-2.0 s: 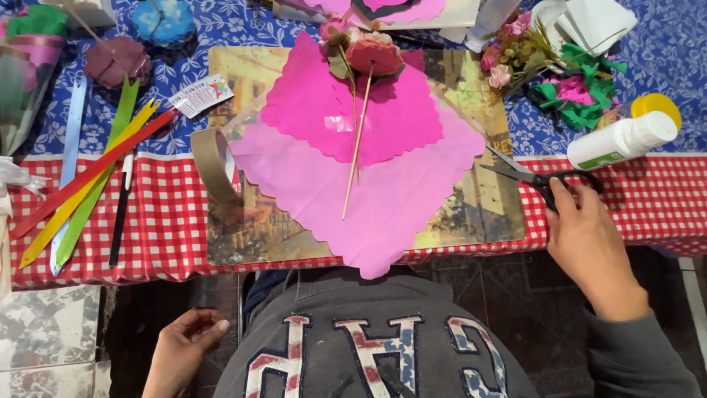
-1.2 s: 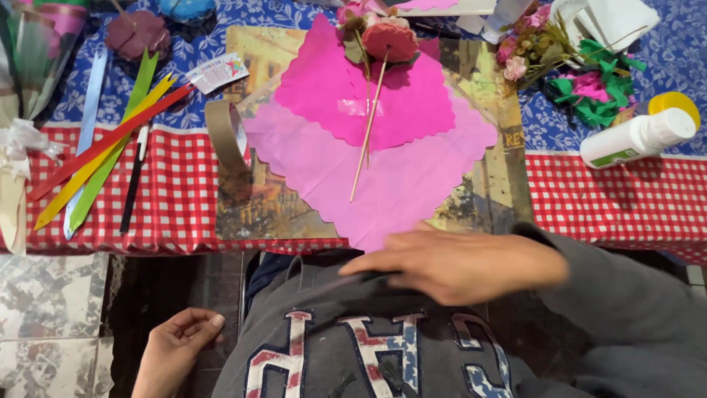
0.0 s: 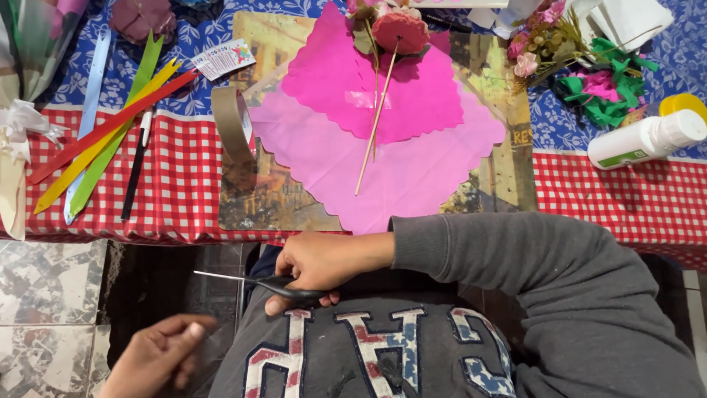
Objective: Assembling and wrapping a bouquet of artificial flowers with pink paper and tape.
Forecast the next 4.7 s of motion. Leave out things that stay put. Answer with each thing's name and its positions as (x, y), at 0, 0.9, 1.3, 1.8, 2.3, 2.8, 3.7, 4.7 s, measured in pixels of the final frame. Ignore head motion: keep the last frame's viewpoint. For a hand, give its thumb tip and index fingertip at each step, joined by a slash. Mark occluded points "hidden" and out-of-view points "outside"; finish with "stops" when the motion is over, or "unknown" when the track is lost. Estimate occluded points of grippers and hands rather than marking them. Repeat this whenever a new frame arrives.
black-handled scissors: (265, 284) (272, 290) (309, 269) (281, 234) (278, 227) (428, 237) (570, 181) (570, 181)
piece of clear tape: hidden (227, 271) (229, 258) (223, 268) (223, 263) (275, 232) (401, 157) (382, 112)
piece of clear tape: hidden (195, 321) (190, 333) (188, 330) (192, 333) (175, 341) hidden hidden
left hand: (202, 330)/(209, 327) (224, 274)/(223, 290) (220, 272)/(212, 295) (213, 268)/(206, 291) (215, 272)/(201, 299) (217, 295)/(227, 284) (407, 168)/(384, 173) (363, 112)/(339, 112)
right hand: (272, 312)/(292, 301) (288, 322)/(305, 303) (334, 292)/(351, 286) (298, 242)/(312, 267) (293, 244)/(314, 254) (450, 285)/(430, 221) (403, 167)/(388, 159) (396, 114)/(393, 120)

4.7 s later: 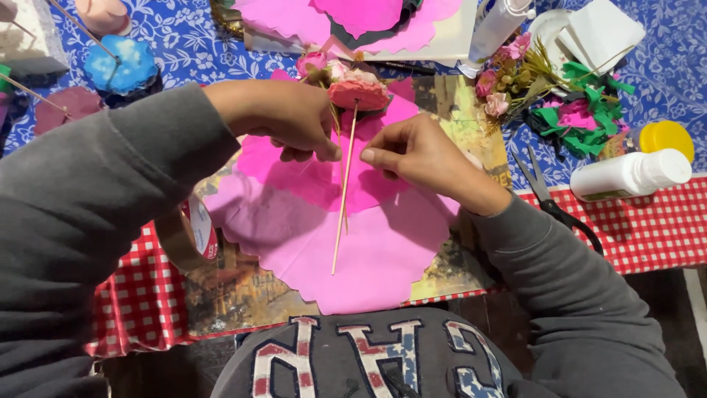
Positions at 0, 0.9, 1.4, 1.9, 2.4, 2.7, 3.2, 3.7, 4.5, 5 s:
coral artificial rose on a wooden stick: (357, 107) (353, 102) (338, 96) (338, 95) (351, 98) (339, 101) (336, 94) (347, 99) stops
piece of clear tape: (351, 156) (344, 154) (341, 146) (337, 147) (346, 162) (340, 162) (336, 158) (340, 164) (338, 164) (339, 158)
left hand: (332, 159)/(308, 162) (339, 161)/(310, 168) (334, 156)/(305, 164) (330, 155)/(303, 156) (335, 166)/(301, 159) (330, 169)/(299, 163) (333, 167)/(307, 160) (331, 171)/(311, 157) (329, 170)/(297, 158) (330, 168)/(293, 155)
right hand: (365, 156)/(364, 161) (345, 134)/(346, 140) (339, 130)/(339, 137) (338, 137)/(339, 147) (343, 153)/(349, 155) (339, 156)/(337, 153) (336, 147)/(338, 149) (335, 165)/(357, 153) (343, 163)/(368, 158) (346, 156)/(371, 150)

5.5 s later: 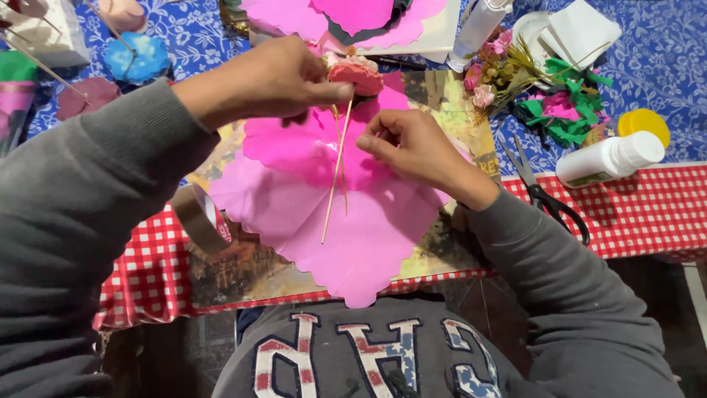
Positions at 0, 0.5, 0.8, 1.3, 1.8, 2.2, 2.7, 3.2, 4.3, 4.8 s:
layered pink wrapping paper: (337, 184) (337, 184) (337, 184) (337, 184) (337, 184) (337, 184) (337, 184) (337, 184) (315, 187) (319, 181)
coral artificial rose on a wooden stick: (355, 88) (355, 88) (355, 88) (355, 88) (355, 88) (355, 88) (355, 88) (328, 87) (332, 99) (331, 99)
piece of clear tape: hidden (361, 174) (365, 193) (355, 194) (357, 196) (351, 198) (353, 197) hidden (345, 186) (355, 183)
left hand: (348, 93)/(313, 110) (373, 102)/(387, 146) (376, 126)/(374, 157) (365, 130)/(381, 155) (349, 120)/(376, 148) (347, 129)/(373, 151) (328, 194)/(311, 183) (305, 249)/(300, 234) (330, 239)/(311, 250) (350, 229)/(333, 170)
right hand: (360, 144)/(366, 147) (414, 153)/(344, 121) (381, 194)/(349, 170) (394, 153)/(352, 138) (370, 183)/(353, 174) (368, 194)/(350, 180) (361, 191)/(356, 189) (363, 239)/(363, 234) (367, 170)/(363, 171) (374, 170)/(369, 171)

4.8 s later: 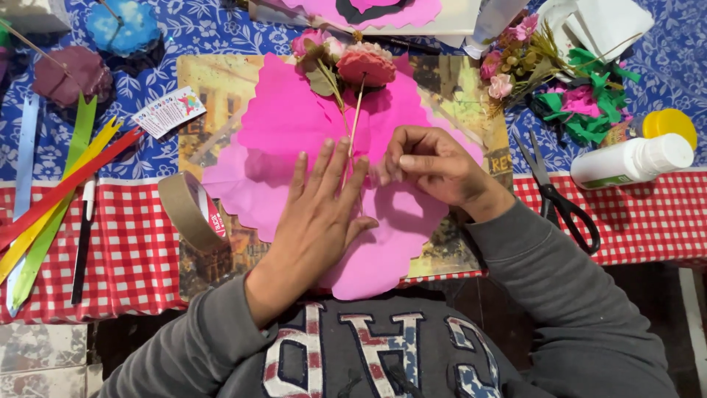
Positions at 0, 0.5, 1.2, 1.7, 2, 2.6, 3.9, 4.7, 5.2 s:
piece of clear tape: (382, 174) (384, 181) (361, 191) (338, 184) (338, 182) (334, 184) (337, 180) hidden hidden
left hand: (371, 220)/(359, 157) (368, 209)/(346, 151) (344, 186)/(342, 136) (342, 211)/(346, 144) (342, 220)/(346, 144) (343, 208)/(344, 148) (337, 185)/(346, 147) (347, 224)/(350, 183) (377, 259)/(364, 187)
right hand: (404, 161)/(398, 161) (406, 170)/(399, 170) (370, 193)/(372, 190) (339, 178)/(348, 183) (341, 179)/(363, 184) (334, 183)/(362, 181) (347, 259)/(342, 179) (520, 198)/(496, 182) (499, 178)/(495, 168)

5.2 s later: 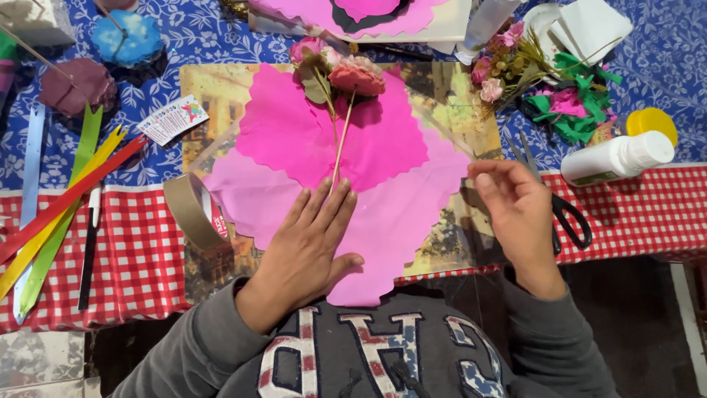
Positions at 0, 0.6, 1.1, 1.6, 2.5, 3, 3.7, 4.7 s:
layered pink wrapping paper: (342, 180) (349, 204) (346, 201) (349, 194) (353, 185) (353, 183) (354, 186) (353, 191)
coral artificial rose on a wooden stick: (355, 90) (373, 117) (373, 118) (383, 115) (379, 105) (390, 108) stops
left hand: (366, 261)/(350, 191) (361, 295)/(358, 224) (363, 297)/(358, 223) (360, 288)/(354, 215) (372, 242)/(348, 170) (374, 247)/(348, 171) (372, 241)/(346, 167) (295, 231)/(267, 226)
right hand: (480, 177)/(477, 167) (370, 48)/(373, 45) (354, 74)/(348, 68) (375, 53)/(377, 54) (371, 55)/(375, 53) (382, 44)/(382, 47) (427, 57)/(429, 59) (439, 224)/(426, 221)

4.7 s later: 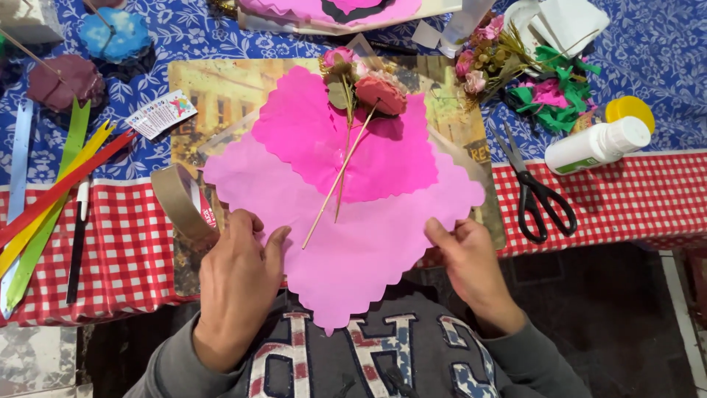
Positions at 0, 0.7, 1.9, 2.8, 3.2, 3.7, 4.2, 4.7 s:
layered pink wrapping paper: (345, 190) (321, 163) (314, 165) (322, 182) (331, 184) (314, 171) (299, 153) (303, 133)
left hand: (287, 231)/(258, 228) (341, 241)/(320, 197) (288, 242)/(300, 204) (302, 275)/(316, 224) (319, 303)/(349, 249) (301, 246)/(286, 207) (270, 258)/(245, 218) (255, 194)/(227, 162)
right hand: (431, 222)/(419, 220) (356, 172)/(345, 163) (349, 214)/(331, 203) (370, 223)/(353, 216) (411, 250)/(397, 228) (368, 236)/(343, 216) (345, 206)/(329, 189) (333, 201)/(320, 188)

